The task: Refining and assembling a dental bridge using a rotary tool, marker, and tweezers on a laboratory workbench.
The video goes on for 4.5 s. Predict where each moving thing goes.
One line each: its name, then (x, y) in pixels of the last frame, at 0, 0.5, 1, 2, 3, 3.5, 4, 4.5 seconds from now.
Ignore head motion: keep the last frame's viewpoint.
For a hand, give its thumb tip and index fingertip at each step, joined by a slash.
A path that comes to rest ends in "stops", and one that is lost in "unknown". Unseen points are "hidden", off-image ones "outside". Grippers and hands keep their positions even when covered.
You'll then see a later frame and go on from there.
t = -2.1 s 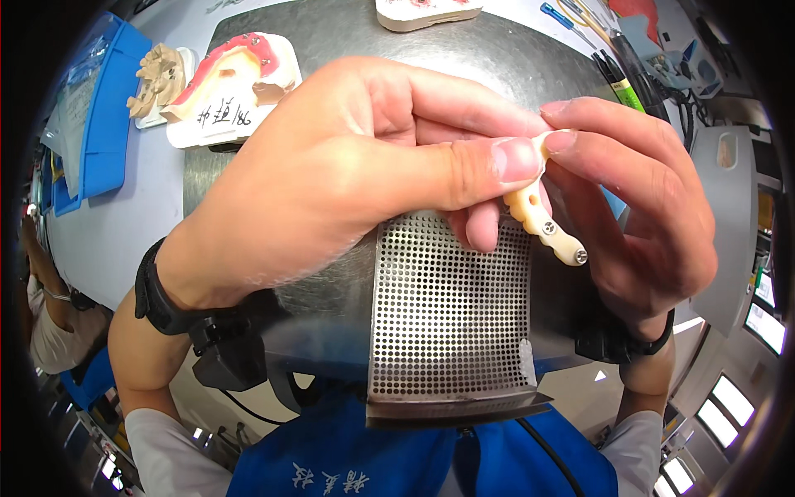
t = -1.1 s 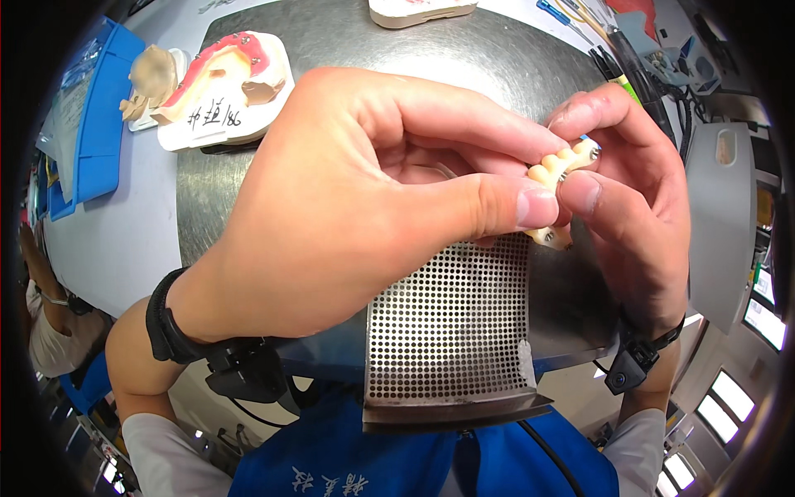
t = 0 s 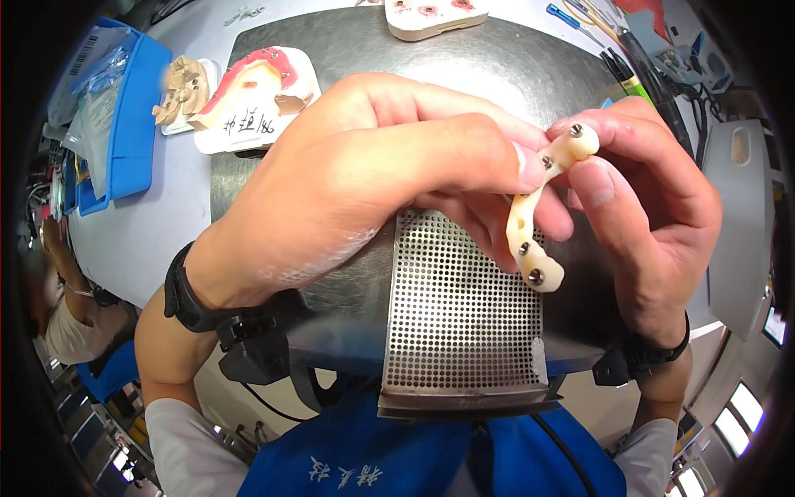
ivory dental bridge with metal inserts: (532, 193) (527, 200) (533, 201) (556, 190) (557, 178) (551, 177) (559, 134) (555, 153)
metal scalpel: hidden hidden hidden (658, 216) (660, 188) (659, 191) (766, 203) (772, 208)
left hand: (514, 148)/(552, 170) (512, 176)/(551, 175) (520, 187)/(557, 176) (557, 200)/(568, 182) (542, 196)/(563, 189) (537, 182)/(547, 177) (563, 110)/(575, 102) (559, 182)/(571, 129)
right hand: (598, 170)/(578, 128) (574, 186)/(568, 136) (589, 183)/(572, 137) (664, 231)/(671, 218) (675, 199)/(674, 189) (675, 201)/(671, 195) (763, 261)/(752, 202) unknown

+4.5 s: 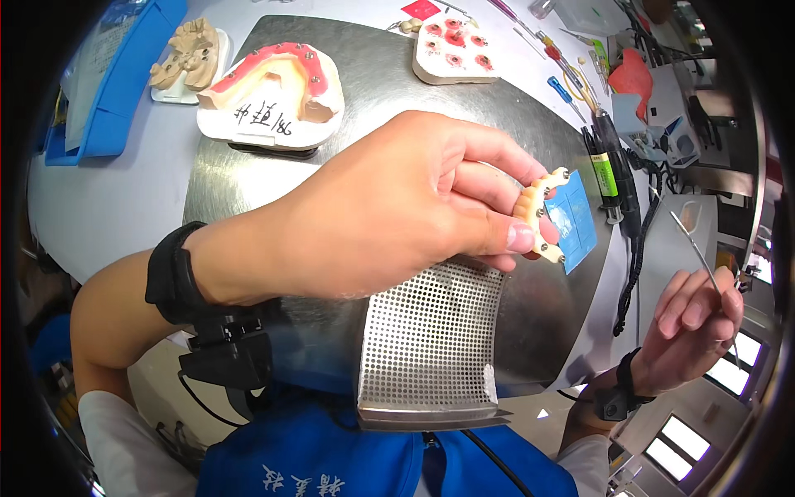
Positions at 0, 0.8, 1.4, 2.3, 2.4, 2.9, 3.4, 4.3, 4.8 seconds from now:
ivory dental bridge with metal inserts: (532, 211) (532, 221) (531, 225) stops
metal scalpel: (708, 271) (618, 309) (614, 313) (610, 320) (613, 323) (617, 311) (615, 312) (591, 329) (604, 328)
left hand: (534, 238)/(546, 192) (525, 243)/(541, 183) (521, 249)/(535, 190) (509, 251)/(525, 191) (510, 252)/(526, 189) (512, 253)/(527, 190) (523, 255)/(532, 187) (504, 250)/(522, 192) (488, 244)/(505, 195)
right hand: (726, 361)/(733, 293) (675, 402)/(661, 314) (666, 400)/(653, 313) (670, 403)/(661, 317) (673, 405)/(666, 321) (682, 380)/(670, 300) (676, 390)/(669, 303) (616, 438)/(633, 354) (627, 432)/(639, 357)

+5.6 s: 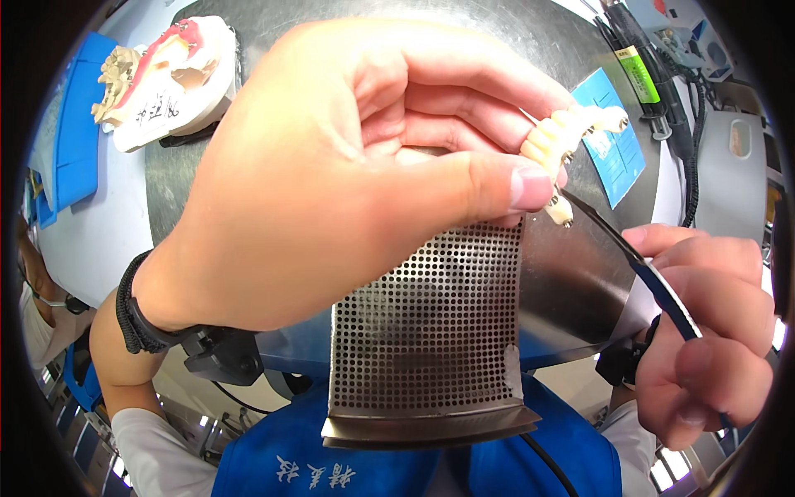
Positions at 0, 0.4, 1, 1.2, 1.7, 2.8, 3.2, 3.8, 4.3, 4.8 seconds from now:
ivory dental bridge with metal inserts: (554, 143) (544, 143) (623, 183) (628, 205) (621, 176) (566, 130) (562, 131) (570, 131) stops
metal scalpel: (666, 298) (744, 255) (737, 192) (736, 190) (731, 190) (687, 266) (678, 272) (668, 280) (672, 289) (727, 234)
left hand: (511, 168)/(516, 100) (496, 158)/(522, 102) (509, 203)/(607, 168) (516, 257)/(611, 224) (487, 213)/(588, 192) (529, 115)/(533, 130) (527, 124)/(535, 128) (530, 110)/(539, 128) (533, 112)/(537, 145) (541, 105)/(553, 133)
right hand: (685, 435)/(699, 340) (762, 339)/(760, 237) (773, 278)/(770, 203) (775, 278)/(769, 199) (770, 276)/(766, 197) (718, 359)/(721, 284) (710, 375)/(710, 299) (704, 413)/(715, 333) (685, 407)/(693, 343) (739, 343)/(747, 270)

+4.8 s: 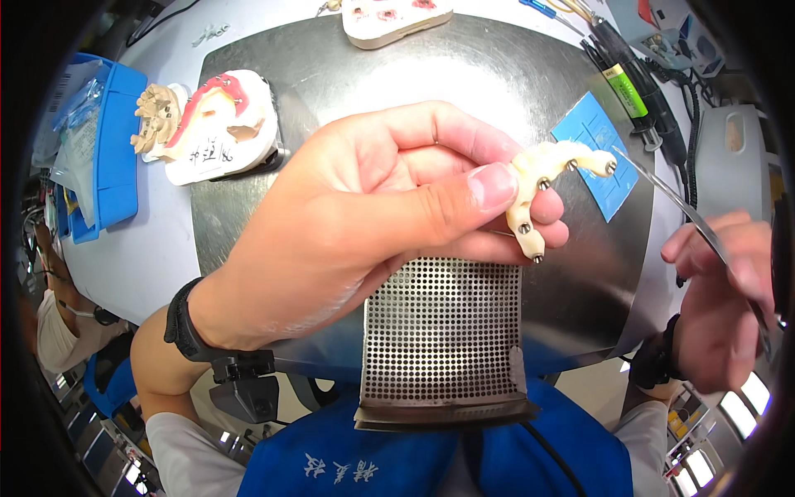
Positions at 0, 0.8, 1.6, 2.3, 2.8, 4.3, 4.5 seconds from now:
ivory dental bridge with metal inserts: (534, 174) (359, 196) (401, 169) (389, 169) (390, 172) (455, 216) (450, 223)
left hand: (499, 154)/(523, 170) (317, 209)/(378, 190) (361, 187)/(401, 177) (363, 204)/(379, 184) (369, 215)/(380, 189) (370, 196)/(456, 200) (360, 203)/(458, 222)
right hand: (731, 346)/(732, 272) (559, 196)/(549, 159) (470, 212)/(447, 188) (449, 208)/(424, 183) (441, 208)/(427, 182) (510, 219)/(479, 157) (503, 220)/(484, 160)

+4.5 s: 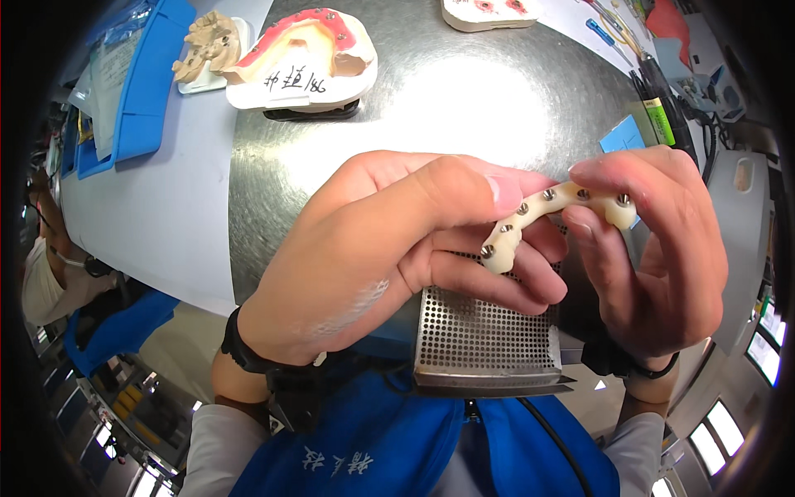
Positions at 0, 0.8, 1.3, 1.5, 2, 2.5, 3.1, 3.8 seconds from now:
ivory dental bridge with metal inserts: (548, 200) (546, 184) (535, 191) (532, 179) (419, 212) (270, 293) (510, 449) (544, 398)
metal scalpel: hidden hidden (628, 156) (628, 156) (631, 201) (610, 154) stops
left hand: (485, 163)/(538, 203) (494, 184)/(526, 152) (510, 220)/(539, 160) (507, 198)/(522, 142) (428, 214)/(452, 159) (283, 280)/(284, 204) (513, 455)/(530, 416) (545, 402)/(549, 386)
right hand: (582, 207)/(598, 154) (573, 225)/(576, 161) (572, 209)/(570, 174) (590, 227)/(589, 167) (647, 245)/(665, 216) (616, 196)/(650, 154) (739, 341)/(744, 337) (739, 262)/(741, 263)

